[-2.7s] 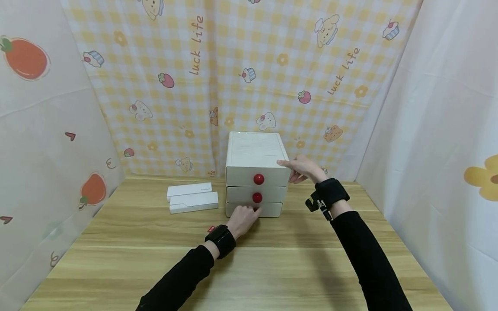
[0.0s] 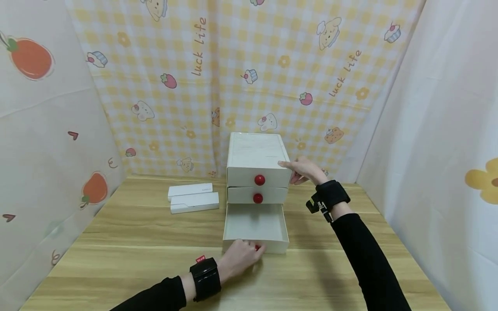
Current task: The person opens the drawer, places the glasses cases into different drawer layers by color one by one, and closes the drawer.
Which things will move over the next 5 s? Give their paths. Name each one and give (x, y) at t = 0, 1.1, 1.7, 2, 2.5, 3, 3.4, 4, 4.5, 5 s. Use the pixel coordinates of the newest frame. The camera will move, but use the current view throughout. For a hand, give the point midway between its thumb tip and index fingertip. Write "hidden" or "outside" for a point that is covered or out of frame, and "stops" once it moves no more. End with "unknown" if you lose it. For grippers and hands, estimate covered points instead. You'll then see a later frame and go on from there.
white rectangular glasses case: (195, 202) (195, 202) (195, 203) (196, 208) (198, 212) (200, 214) (219, 224) (251, 220) (255, 220) (253, 216)
left hand: (251, 251) (203, 197) (203, 204) (204, 208) (205, 211) (207, 212) (225, 225) (260, 226) (263, 224) (260, 220)

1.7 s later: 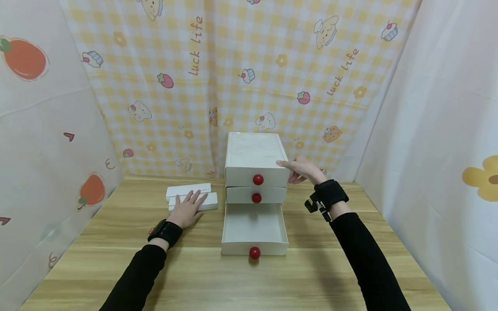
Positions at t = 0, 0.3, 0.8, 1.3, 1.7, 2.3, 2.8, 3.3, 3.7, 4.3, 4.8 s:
white rectangular glasses case: (193, 203) (194, 208) (196, 212) (198, 215) (218, 224) (249, 220) (254, 220) (252, 216) stops
left hand: (202, 204) (202, 209) (204, 211) (205, 213) (224, 225) (259, 225) (262, 224) (259, 220) (252, 216) (246, 217) (213, 199)

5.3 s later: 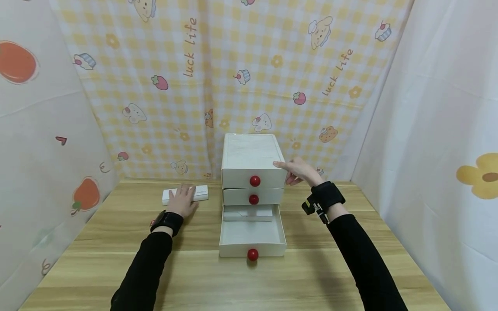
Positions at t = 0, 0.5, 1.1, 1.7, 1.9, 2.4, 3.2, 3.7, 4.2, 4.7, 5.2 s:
white rectangular glasses case: (185, 194) (187, 196) (191, 201) (191, 204) (190, 205) (189, 201) (228, 220) (251, 217) (255, 227) stops
left hand: (193, 195) (189, 197) (189, 203) (189, 205) (189, 206) (188, 203) (227, 221) (252, 221) (255, 229) stops

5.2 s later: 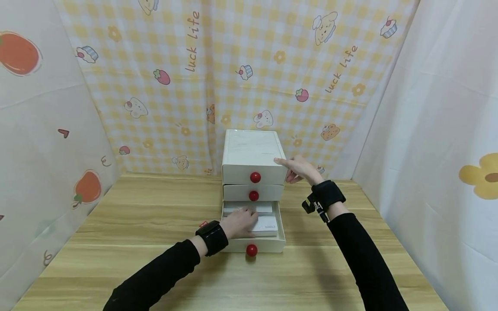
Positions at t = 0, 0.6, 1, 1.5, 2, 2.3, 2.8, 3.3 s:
cream drawer with red knob: (252, 228) (252, 228) (252, 229) (252, 228) (252, 225) (252, 220) (252, 219) (251, 215)
left hand: (253, 229) (259, 238) (251, 251) (249, 246) (249, 239) (250, 226) (252, 231) (251, 221)

